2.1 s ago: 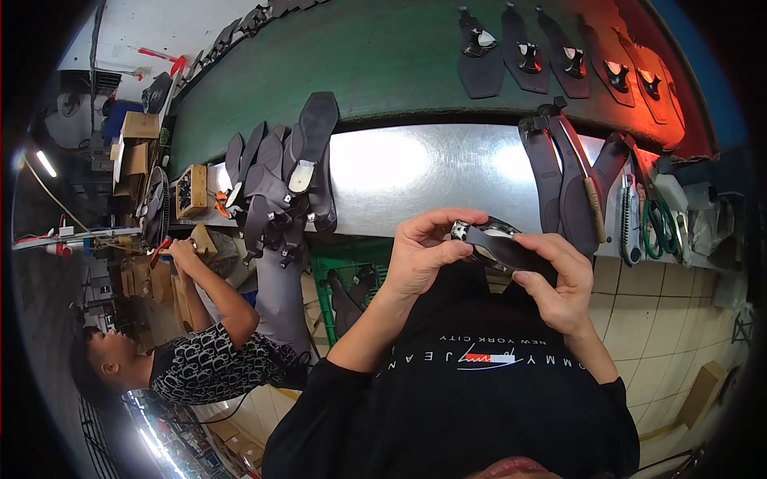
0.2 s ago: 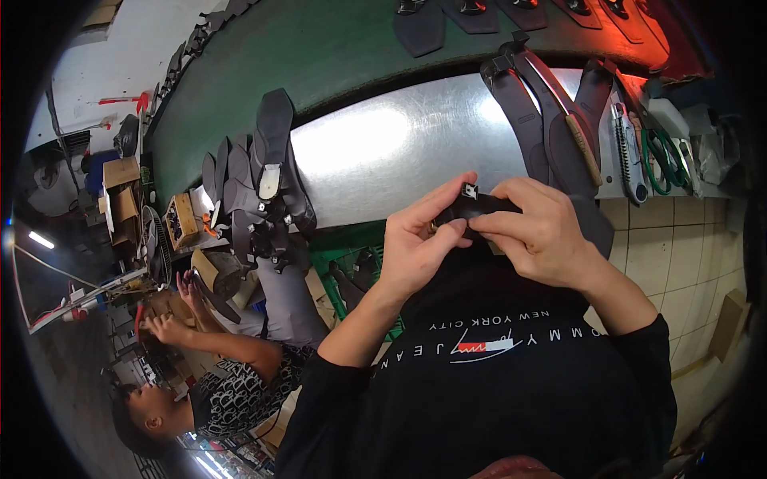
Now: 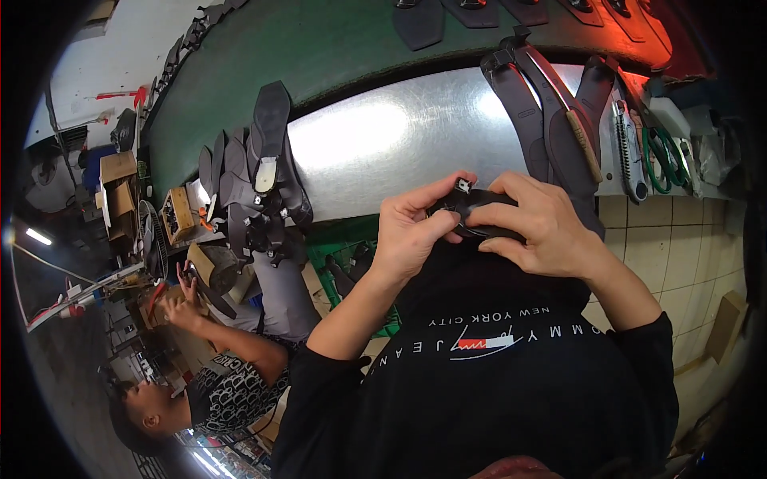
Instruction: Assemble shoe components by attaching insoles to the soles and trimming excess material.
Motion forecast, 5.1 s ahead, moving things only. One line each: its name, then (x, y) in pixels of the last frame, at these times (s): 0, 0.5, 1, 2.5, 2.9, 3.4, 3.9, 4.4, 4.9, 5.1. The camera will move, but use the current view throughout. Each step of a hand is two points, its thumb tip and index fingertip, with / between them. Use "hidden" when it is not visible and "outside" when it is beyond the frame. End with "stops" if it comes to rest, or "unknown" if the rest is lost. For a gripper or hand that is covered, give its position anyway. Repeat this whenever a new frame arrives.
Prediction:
black shoe sole with heel: (503, 213) (501, 218) (496, 223) (444, 117) (464, 118) (477, 150) (485, 153) (453, 72) (369, 109) (371, 104)
metal file with wooden handle: (569, 116) (569, 116) (569, 116) (529, 166) (452, 215) (442, 233) (444, 218) (429, 232) (436, 210) (437, 225)
left hand: (454, 213)/(462, 173) (448, 213)/(460, 169) (447, 208)/(468, 189) (388, 178)/(404, 172) (404, 175)/(418, 183) (350, 185)/(406, 189) (313, 201)/(399, 193) (323, 164)/(380, 179) (342, 169)/(408, 175) (346, 165)/(417, 178)
right hand: (493, 240)/(486, 222) (488, 245)/(489, 227) (498, 224)/(507, 216) (533, 175)/(515, 142) (467, 219)/(450, 177) (454, 239)/(440, 191) (462, 225)/(449, 214) (458, 239)/(454, 234) (457, 218)/(463, 217) (457, 231)/(461, 230)

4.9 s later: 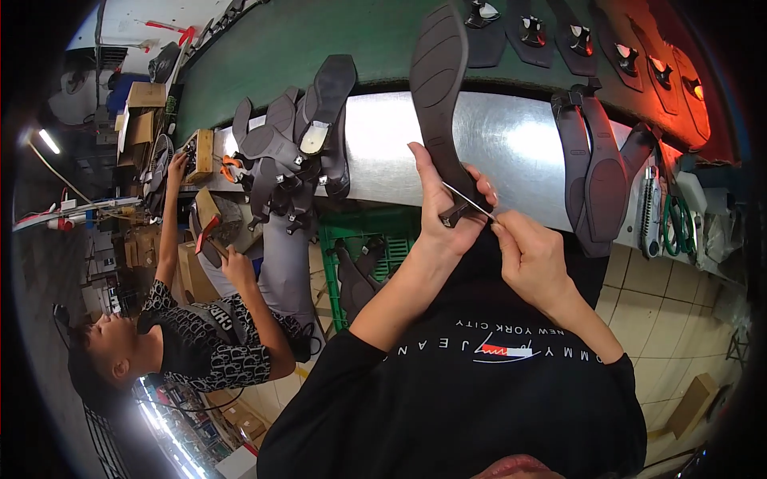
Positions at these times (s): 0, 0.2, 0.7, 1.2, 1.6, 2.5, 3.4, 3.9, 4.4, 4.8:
black shoe sole with heel: (437, 108) (440, 104) (318, 81) (306, 105) stops
metal file with wooden handle: (488, 214) (484, 229) (559, 184) (608, 146) (611, 143) (627, 162) stops
black shoe sole: (483, 34) (483, 34) (483, 34) (483, 34) (482, 28) (588, 209) (545, 224) (545, 222) (539, 224) (540, 227)
glossy black heel: (479, 13) (479, 13) (479, 13) (479, 13) (481, 25) (506, 206) (488, 201) (507, 199) stops
left hand: (405, 152)/(468, 176) (409, 149)/(474, 182) (279, 121)/(294, 118) (440, 24)/(419, 10) (483, 34)/(469, 26) (485, 210)/(493, 179) (472, 179)/(489, 168) (486, 198)/(492, 165) (492, 205)/(496, 169) (492, 211)/(496, 173)
right hand: (500, 228)/(506, 228) (496, 240)/(501, 240) (565, 197)/(560, 196) (613, 169)/(616, 146) (609, 164)/(617, 140) (576, 243)/(605, 212) (542, 253)/(557, 198) (551, 243)/(555, 205) (545, 247)/(553, 207) (546, 248)/(551, 207)

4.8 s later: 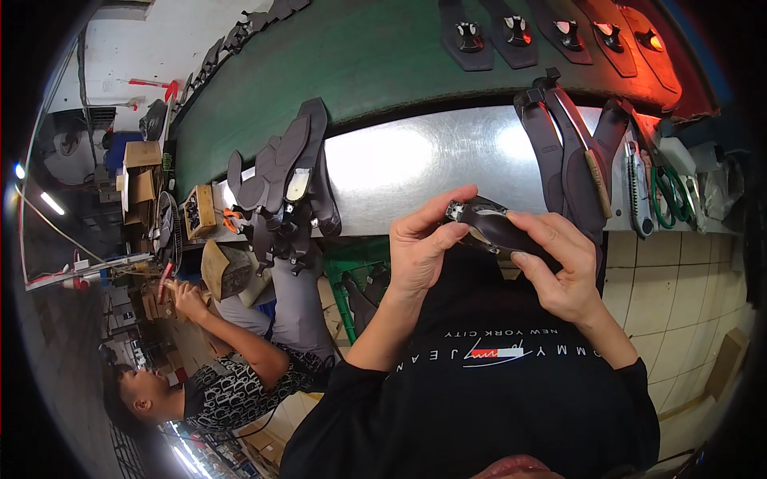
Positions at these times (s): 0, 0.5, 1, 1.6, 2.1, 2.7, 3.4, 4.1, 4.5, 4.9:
metal file with wooden handle: (586, 150) (586, 150) (586, 150) (586, 150) (586, 150) (586, 150) (586, 150) (586, 150) (574, 176) (485, 242)
black shoe sole: (515, 236) (528, 245) (528, 248) (522, 240) (520, 245) (519, 251) (526, 256) (465, 143) (465, 152) (494, 149)
glossy black heel: (470, 220) (477, 232) (482, 239) (481, 229) (484, 231) (475, 239) (475, 259) (392, 224) (428, 223) (454, 242)
left hand: (464, 229)/(462, 192) (457, 251)/(463, 217) (462, 253)/(478, 224) (463, 243)/(477, 205) (472, 238)/(480, 205) (463, 225)/(477, 198) (488, 248)/(491, 239) (387, 200)/(396, 188) (422, 196)/(441, 192) (448, 192)/(462, 199)
right hand: (523, 255)/(517, 216) (518, 260)/(512, 224) (515, 261)/(508, 227) (512, 251)/(503, 242) (511, 273)/(508, 250) (510, 262)/(507, 241) (511, 256)/(522, 250) (581, 131)/(585, 108) (576, 172)/(565, 147) (497, 246)/(485, 207)

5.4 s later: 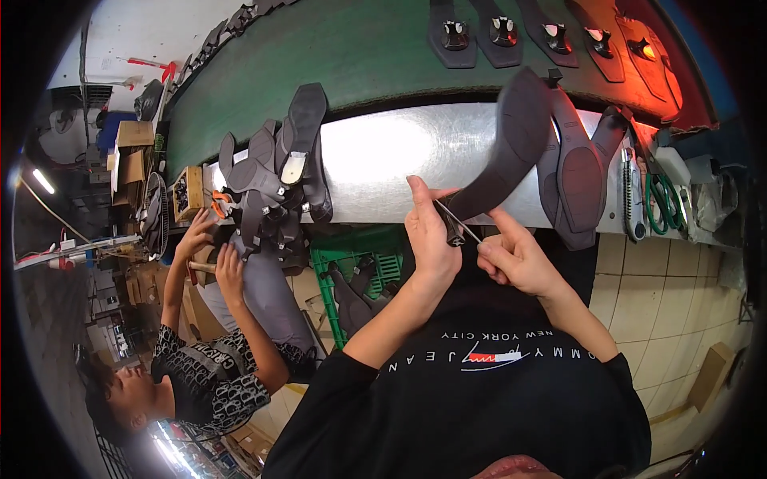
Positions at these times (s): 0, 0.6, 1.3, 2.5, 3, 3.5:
metal file with wooden handle: (477, 239) (475, 223) (481, 222) (548, 160) (584, 134) (596, 133)
black shoe sole: (506, 162) (526, 159) (428, 112) (257, 140) (273, 137) (273, 137)
glossy black heel: (452, 228) (445, 227) (440, 221) (248, 201) hidden hidden
black shoe sole: (453, 35) (453, 35) (453, 35) (453, 35) (443, 32) (424, 27)
glossy black heel: (455, 35) (455, 35) (455, 35) (455, 35) (441, 34) (406, 26)
left hand: (411, 182)/(457, 202) (394, 174)/(446, 200) (397, 164)/(454, 174) (222, 180)/(221, 178) (439, 40)/(414, 31) (392, 20)/(387, 19)
right hand: (483, 247)/(474, 204) (490, 235)/(484, 230) (492, 230)/(493, 229) (560, 174)/(554, 174) (578, 155)/(577, 137) (562, 141)/(570, 128)

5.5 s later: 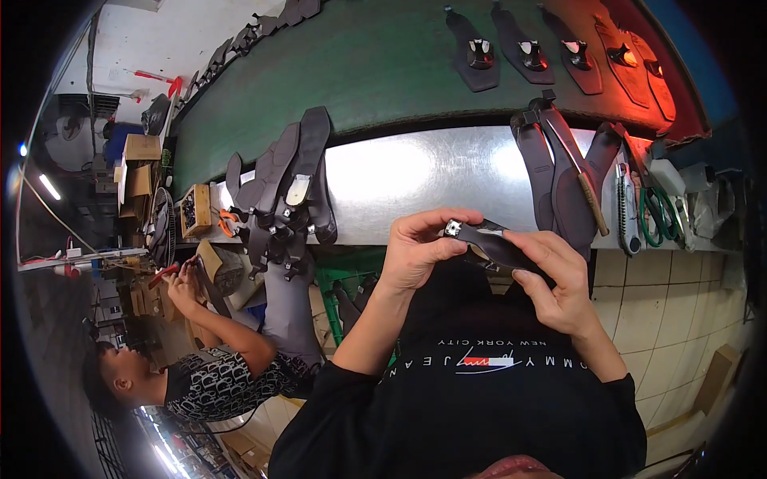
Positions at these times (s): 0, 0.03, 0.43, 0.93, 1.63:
black shoe sole: (509, 251) (509, 252) (515, 258) (532, 262) (515, 246)
glossy black heel: (470, 237) (470, 238) (478, 242) (486, 245) (483, 234)
left hand: (463, 249)/(467, 217) (463, 250)/(467, 217) (465, 258)/(476, 226) (457, 268)/(480, 243) (461, 246)/(481, 208)
right hand: (523, 272)/(514, 235) (523, 272)/(514, 235) (522, 272)/(511, 236) (516, 277)/(509, 240) (514, 256)/(505, 243)

